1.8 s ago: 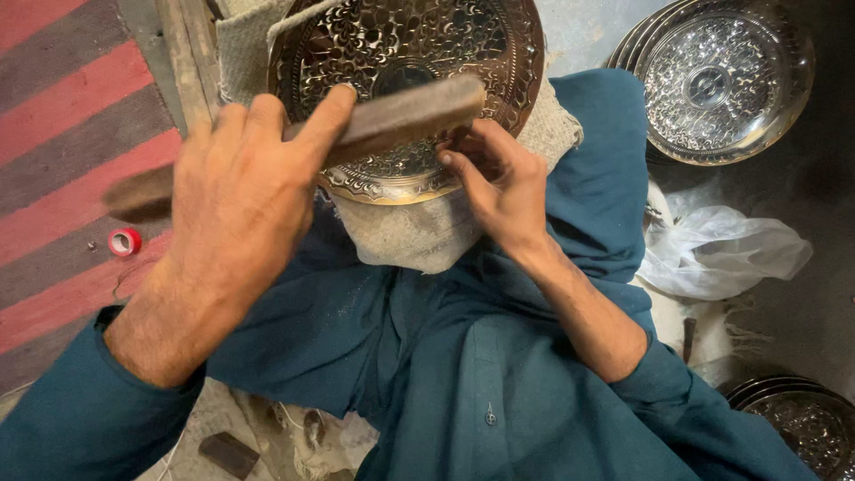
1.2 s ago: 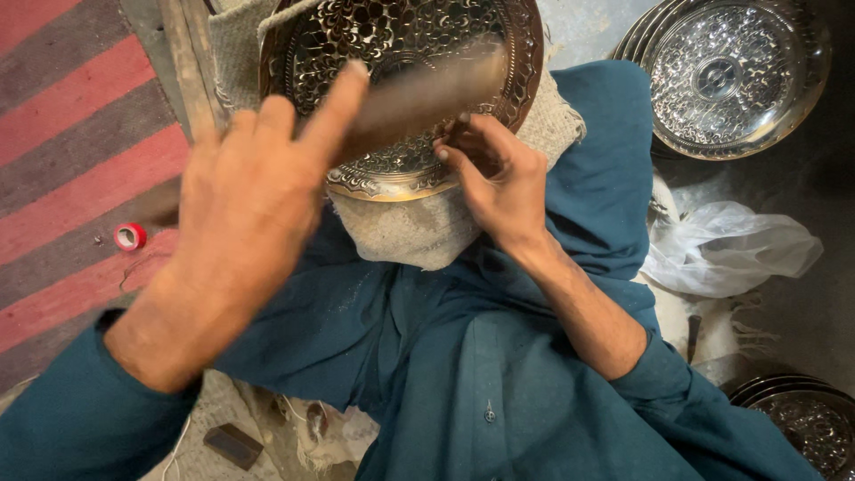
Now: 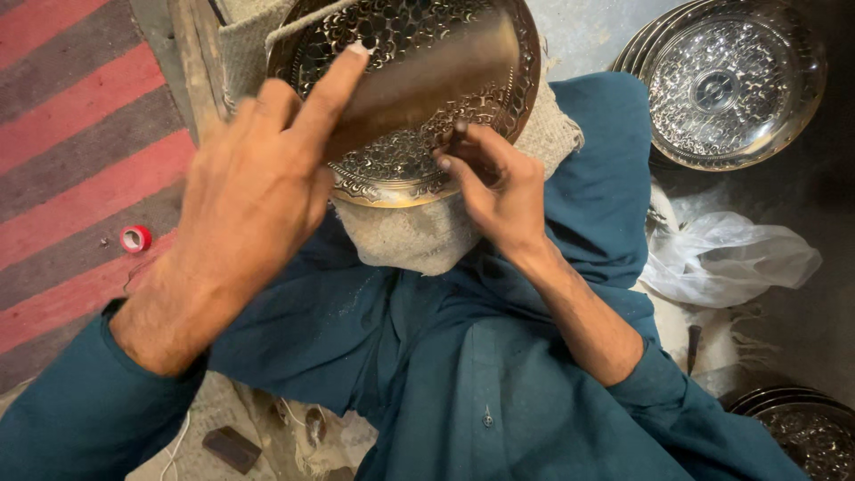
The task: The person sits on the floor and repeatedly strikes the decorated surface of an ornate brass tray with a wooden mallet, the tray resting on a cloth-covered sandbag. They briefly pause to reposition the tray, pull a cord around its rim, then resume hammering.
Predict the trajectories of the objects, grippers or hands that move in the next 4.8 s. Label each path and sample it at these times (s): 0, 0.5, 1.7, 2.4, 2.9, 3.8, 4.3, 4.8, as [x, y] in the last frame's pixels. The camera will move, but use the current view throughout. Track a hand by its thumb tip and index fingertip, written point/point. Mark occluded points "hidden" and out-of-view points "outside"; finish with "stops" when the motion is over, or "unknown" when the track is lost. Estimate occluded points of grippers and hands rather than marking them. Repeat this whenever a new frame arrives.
wooden mallet stick: [327, 134] [342, 128] [327, 174] [301, 165] [322, 155] [302, 160] [296, 162] [342, 140]
left hand: [313, 166]/[350, 64] [314, 171]/[356, 71] [317, 206]/[337, 112] [297, 169]/[342, 90] [309, 184]/[328, 95] [291, 172]/[330, 94] [289, 157]/[334, 93] [325, 181]/[336, 97]

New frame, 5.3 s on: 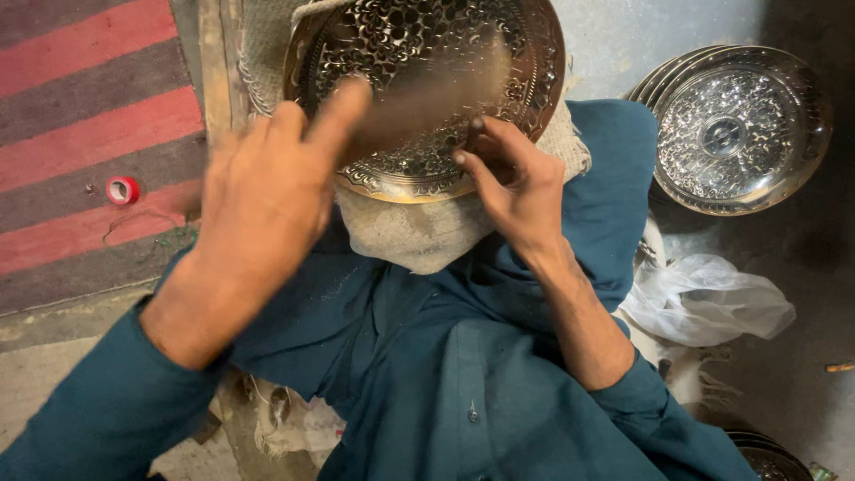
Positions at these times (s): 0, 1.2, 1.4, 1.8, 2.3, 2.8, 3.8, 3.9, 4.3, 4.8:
wooden mallet stick: [341, 134] [336, 129] [366, 105] [357, 147] [340, 149] [362, 131] [326, 143] [350, 127] [329, 138] [361, 135]
small metal punch: [470, 135] [468, 136] [466, 137] [481, 134] [477, 144] [483, 132] [477, 140] [478, 134] [477, 140] [492, 125]
left hand: [307, 155]/[356, 79] [301, 147]/[369, 70] [329, 163]/[334, 55] [327, 196]/[351, 98] [324, 157]/[385, 81] [326, 168]/[360, 83] [311, 138]/[362, 79] [321, 147]/[362, 78] [311, 133]/[374, 74] [326, 186]/[343, 90]
right hand: [463, 156]/[474, 120] [464, 156]/[474, 124] [463, 155]/[470, 121] [477, 153]/[486, 117] [473, 154]/[480, 126] [474, 151]/[490, 117] [475, 155]/[482, 127] [477, 152]/[483, 117] [474, 149]/[478, 125] [488, 148]/[499, 106]

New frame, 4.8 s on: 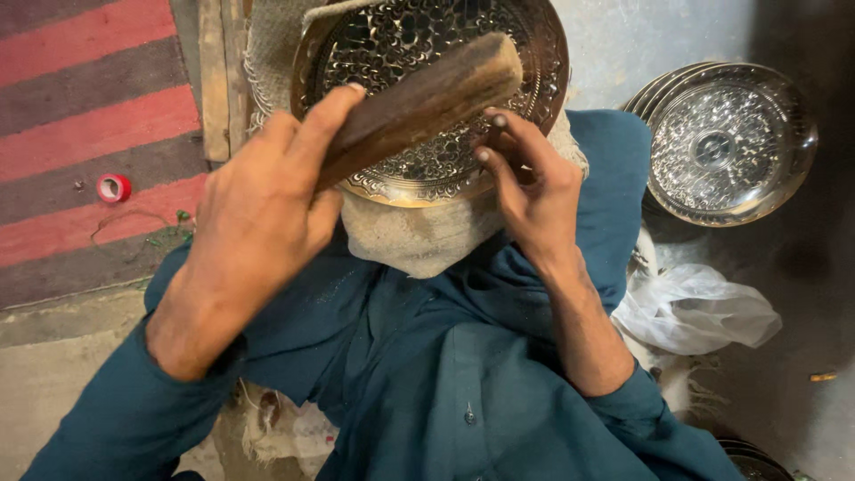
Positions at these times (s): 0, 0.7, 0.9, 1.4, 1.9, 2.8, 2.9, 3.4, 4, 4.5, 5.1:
wooden mallet stick: [363, 138] [368, 141] [349, 145] [360, 136] [332, 138] [364, 128] [377, 128] [373, 114] [385, 120] [341, 150] [344, 145]
left hand: [326, 187]/[346, 93] [331, 168]/[377, 79] [320, 154]/[373, 82] [330, 154]/[382, 80] [322, 137]/[368, 74] [321, 168]/[351, 71] [334, 184]/[351, 87] [357, 180]/[347, 73] [349, 178]/[361, 81] [318, 144]/[376, 74] [321, 145]/[382, 81]

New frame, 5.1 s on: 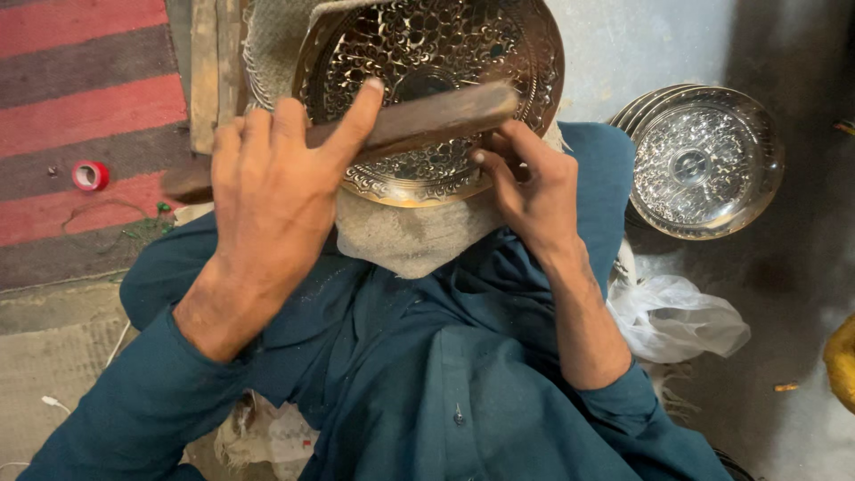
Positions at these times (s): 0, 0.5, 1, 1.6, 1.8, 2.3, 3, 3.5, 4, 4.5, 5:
wooden mallet stick: [341, 142] [340, 131] [329, 253] [360, 349] [360, 349] [360, 349] [360, 349] [359, 334] [340, 334] [330, 228] [315, 146]
small metal punch: [486, 142] [485, 139] [614, 130] [570, 140] [554, 145] [606, 143] [625, 180] [637, 203] [506, 146] [464, 158] [457, 158]
left hand: [315, 142]/[380, 82] [309, 131]/[376, 71] [314, 285]/[334, 209] [320, 215]/[307, 189] [325, 143]/[310, 125] [302, 143]/[292, 116] [294, 211]/[296, 201] [364, 348]/[363, 316] [344, 354]/[350, 315] [343, 259]/[330, 214] [290, 187]/[333, 97]
right hand: [483, 154]/[488, 123] [482, 151]/[488, 123] [598, 128]/[617, 108] [561, 143]/[569, 117] [546, 152]/[560, 119] [572, 148]/[595, 146] [552, 113]/[617, 32] [634, 206]/[633, 194] [498, 149]/[507, 122] [455, 166]/[464, 144] [446, 171]/[460, 146]

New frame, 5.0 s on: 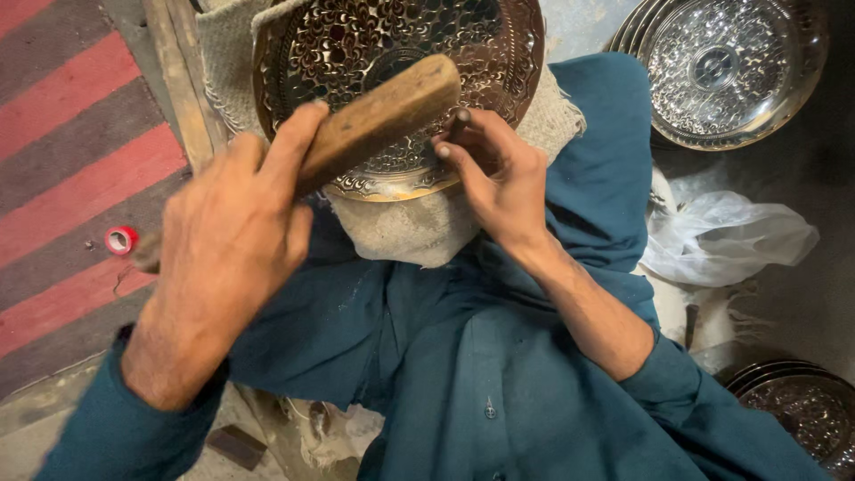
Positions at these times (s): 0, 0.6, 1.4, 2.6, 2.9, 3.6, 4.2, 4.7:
wooden mallet stick: [302, 166] [272, 142] [274, 134] [330, 111] [314, 114] [336, 152] [292, 154] [336, 128]
left hand: [296, 207]/[310, 106] [283, 141]/[340, 65] [285, 125]/[339, 58] [291, 163]/[324, 49] [296, 116]/[358, 36] [315, 205]/[322, 94] [276, 157]/[330, 78] [304, 174]/[326, 65]
right hand: [446, 147]/[454, 116] [437, 148]/[444, 123] [435, 148]/[436, 125] [446, 140]/[452, 110] [442, 143]/[446, 124] [450, 144]/[454, 110] stops

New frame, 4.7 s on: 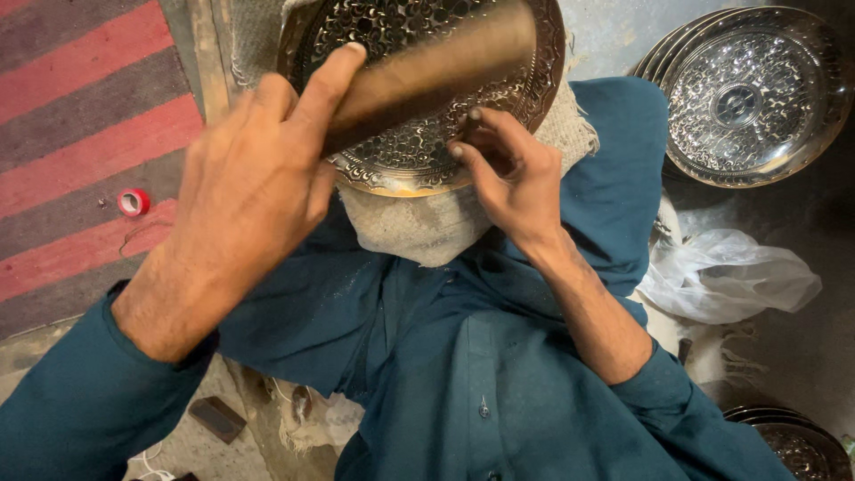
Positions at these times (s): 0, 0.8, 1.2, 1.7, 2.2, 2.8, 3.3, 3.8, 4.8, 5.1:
wooden mallet stick: [350, 118] [338, 115] [322, 118] [298, 132] [343, 134] [319, 135] [356, 118] [315, 128] [304, 140] [350, 146]
small metal punch: [466, 127] [464, 128] [468, 125] [472, 122] [480, 127] [475, 131] [476, 126] [475, 131] [485, 123] [486, 123]
left hand: [316, 160]/[351, 55] [313, 161]/[339, 55] [304, 146]/[348, 47] [287, 123]/[344, 50] [314, 175]/[341, 80] [307, 150]/[356, 67] [321, 162]/[341, 74] [304, 123]/[359, 51] [289, 135]/[342, 62] [330, 191]/[345, 99]
right hand: [460, 147]/[470, 112] [459, 147]/[467, 114] [461, 141]/[470, 111] [465, 141]/[475, 113] [474, 146]/[485, 112] [470, 143]/[480, 113] [470, 144]/[482, 112] [473, 145]/[480, 115] [480, 137]/[485, 103] [484, 140]/[491, 103]

